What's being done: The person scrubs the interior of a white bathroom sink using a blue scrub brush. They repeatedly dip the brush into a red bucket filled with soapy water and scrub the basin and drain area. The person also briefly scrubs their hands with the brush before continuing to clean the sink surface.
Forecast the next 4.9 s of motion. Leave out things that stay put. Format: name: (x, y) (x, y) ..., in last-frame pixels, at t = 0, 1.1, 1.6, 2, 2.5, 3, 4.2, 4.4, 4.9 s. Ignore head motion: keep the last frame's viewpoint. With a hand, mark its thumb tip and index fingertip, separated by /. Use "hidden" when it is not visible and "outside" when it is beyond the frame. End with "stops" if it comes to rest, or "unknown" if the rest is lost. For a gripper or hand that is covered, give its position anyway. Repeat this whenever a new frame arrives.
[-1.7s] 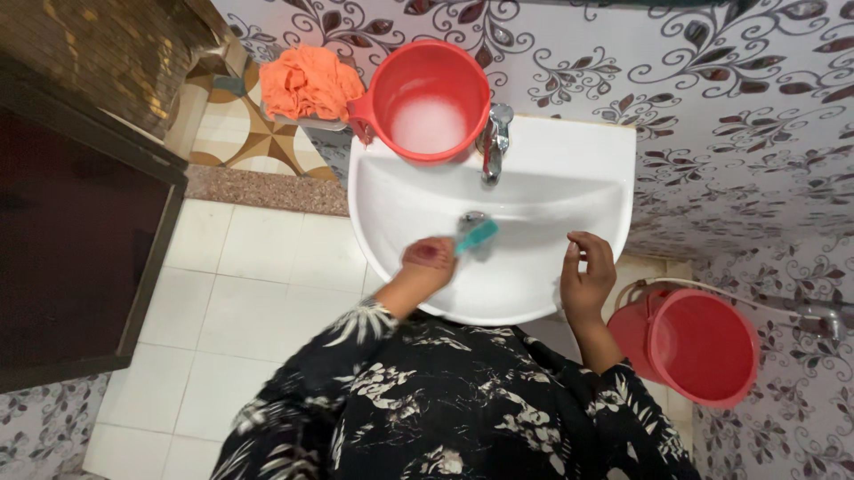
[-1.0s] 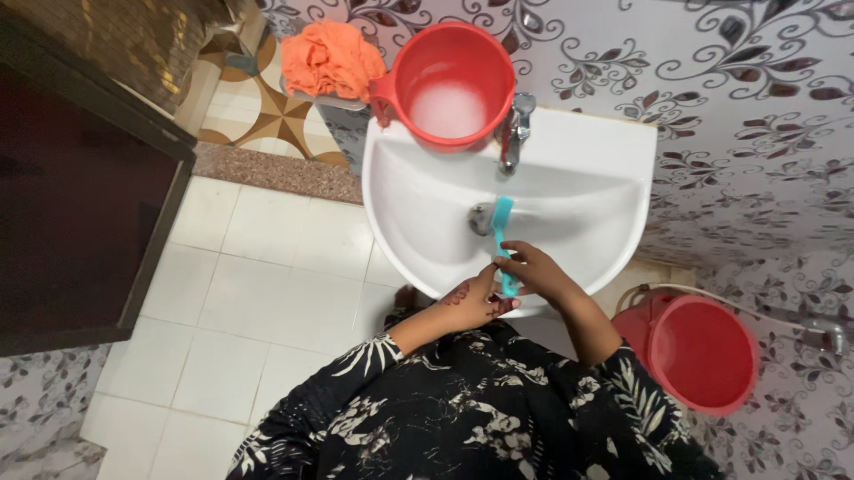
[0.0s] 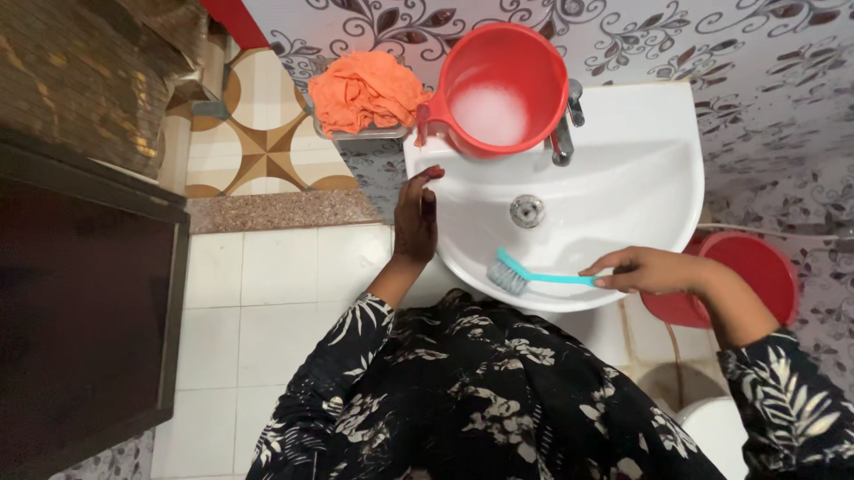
turquoise scrub brush: (544, 277) (523, 269) (495, 248) (609, 195) (583, 196) (471, 191) (600, 175) (522, 189) (546, 181)
left hand: (431, 191)/(434, 172) (449, 208)/(446, 182) (451, 205)/(445, 189) (451, 202)/(443, 187) (452, 204)/(432, 180) (451, 202)/(430, 178) stops
right hand: (587, 284)/(573, 279) (554, 281)/(546, 267) (532, 262)/(527, 250) (630, 218)/(625, 214) (609, 213)/(607, 204) (516, 208)/(502, 195) (636, 177)/(625, 174) (574, 192)/(564, 187) (593, 177)/(588, 169)

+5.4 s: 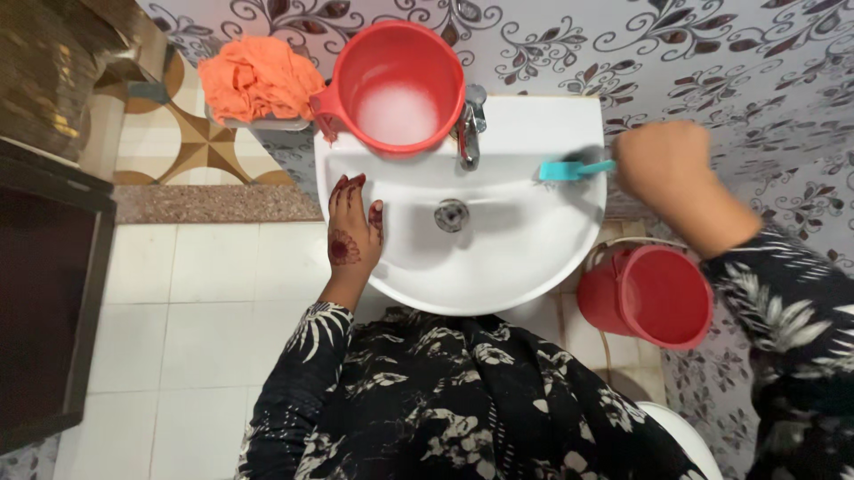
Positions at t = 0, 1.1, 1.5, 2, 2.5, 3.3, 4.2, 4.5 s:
turquoise scrub brush: (584, 169) (468, 211) (486, 252) (546, 211) (533, 217) (523, 247) (533, 209) (490, 263)
left hand: (377, 201)/(361, 179) (376, 199)/(363, 178) (380, 198)/(367, 180) (385, 198)/(372, 180) (387, 200)/(375, 182) (384, 199)/(373, 180) (393, 201)/(383, 176) (375, 191)/(368, 169)
right hand: (625, 170)/(624, 166) (468, 218)/(475, 211) (499, 235)/(502, 236) (512, 235)/(522, 238) (493, 244)/(502, 245) (478, 254)/(487, 258) (513, 225)/(512, 232) (516, 234)/(509, 250)

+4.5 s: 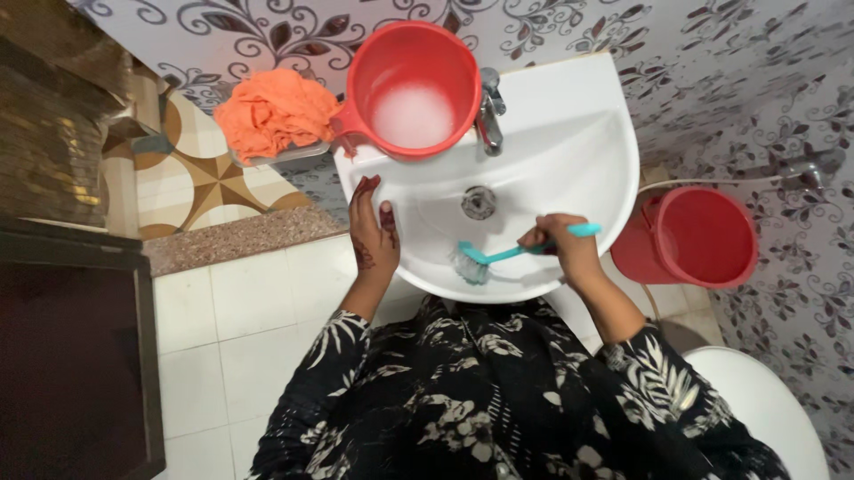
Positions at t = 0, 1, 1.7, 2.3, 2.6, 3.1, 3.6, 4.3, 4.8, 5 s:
turquoise scrub brush: (518, 249) (433, 226) (498, 213) (491, 221) (491, 210) (494, 243) (494, 226) (492, 258) (510, 232) (496, 253)
left hand: (387, 201)/(377, 180) (397, 206)/(376, 181) (400, 202)/(379, 181) (430, 208)/(415, 178) (475, 230)/(469, 189) (502, 229)/(513, 210) (518, 219)/(527, 215) (532, 229)/(543, 220) (534, 224)/(553, 211) (530, 229)/(543, 218)
right hand: (539, 215)/(535, 233) (453, 250)/(445, 241) (494, 237)/(492, 230) (498, 225)/(489, 226) (493, 216)/(488, 212) (499, 239)/(485, 229) (475, 236)/(469, 225) (493, 246)/(484, 229) (504, 238)/(503, 224) (503, 249)/(497, 230)

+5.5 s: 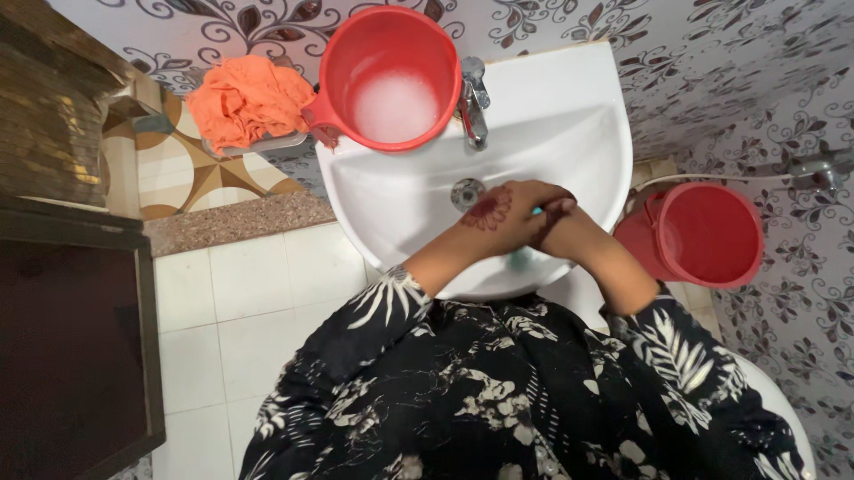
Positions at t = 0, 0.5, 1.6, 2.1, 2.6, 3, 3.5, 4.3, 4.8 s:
turquoise scrub brush: (528, 233) (500, 200) (499, 205) (486, 220) (525, 238) (523, 241) (518, 233) (516, 237) (516, 225)
left hand: (553, 212)/(565, 200) (546, 196)/(554, 187) (556, 205)/(552, 204) (546, 222)/(544, 209) (549, 225)/(540, 222) (547, 233)/(544, 223) (544, 225)/(548, 213) (538, 228)/(548, 213) (553, 217)/(558, 195)
right hand: (521, 232)/(514, 211) (505, 222)/(501, 201) (505, 230)/(502, 210) (498, 241)/(499, 203) (506, 250)/(497, 224) (510, 258)/(499, 229) (504, 246)/(499, 216) (506, 245)/(504, 221) (508, 235)/(510, 208)

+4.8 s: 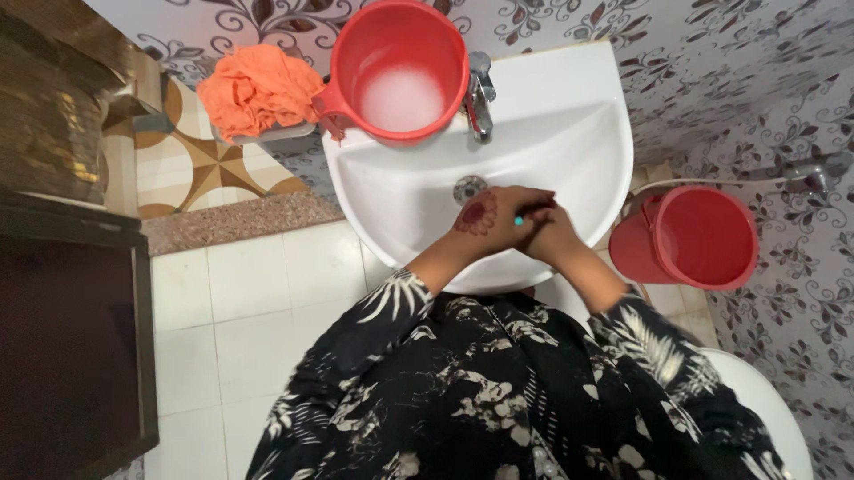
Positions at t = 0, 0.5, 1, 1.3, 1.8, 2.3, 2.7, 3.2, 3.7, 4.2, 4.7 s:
turquoise scrub brush: (514, 225) (512, 213) (510, 230) (510, 197) (515, 226) (497, 205) (433, 206) (485, 205) (474, 227) (445, 238) (463, 240)
left hand: (552, 216)/(556, 194) (550, 201)/(546, 194) (549, 213)/(550, 177) (553, 184)/(548, 182) (553, 270)/(556, 229) (550, 284)/(537, 226) (550, 282)/(543, 232) (548, 285)/(550, 238) (549, 303)/(561, 261) (550, 296)/(566, 262) (541, 293)/(561, 262)
right hand: (505, 236)/(508, 209) (496, 233)/(492, 209) (515, 234)/(511, 223) (506, 215)/(507, 196) (533, 273)/(522, 254) (536, 230)/(532, 221) (492, 246)/(480, 215) (503, 252)/(497, 223) (514, 269)/(504, 243) (515, 269)/(501, 246) (520, 266)/(513, 250)

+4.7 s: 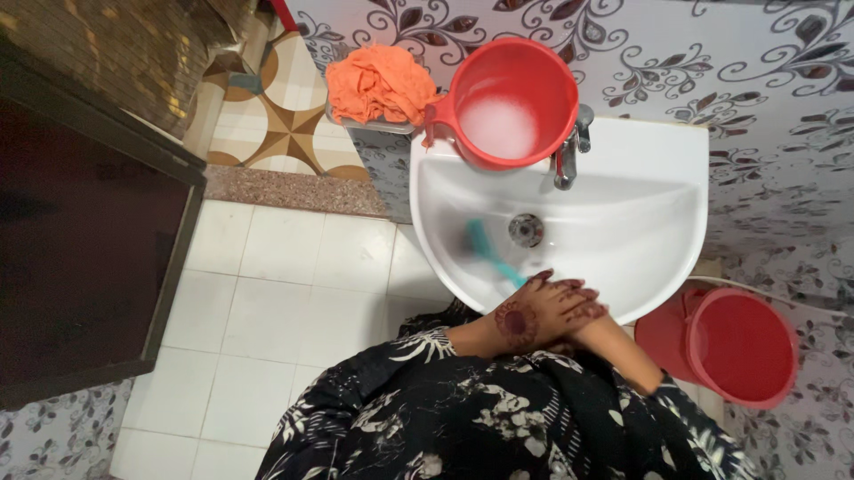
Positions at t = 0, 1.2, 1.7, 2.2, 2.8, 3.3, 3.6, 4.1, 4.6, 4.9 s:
turquoise scrub brush: (499, 264) (485, 245) (504, 267) (522, 284) (526, 264) (485, 232) (492, 226) (562, 240) (548, 251) (546, 275)
left hand: (569, 335)/(597, 311) (567, 332)/(591, 309) (573, 358)/(602, 333) (585, 356)/(620, 343) (583, 354)/(610, 324) (570, 330)/(600, 303) (572, 308)/(599, 286) (557, 326)/(597, 298) (558, 322)/(583, 277) (563, 320)/(580, 280)
right hand: (547, 306)/(544, 288) (527, 288)/(528, 260) (556, 314)/(551, 290) (580, 338)/(575, 320) (559, 315)/(555, 297) (529, 281)/(520, 260) (528, 276)/(517, 253) (539, 280)/(531, 260) (554, 296)/(551, 261) (559, 296)/(567, 277)

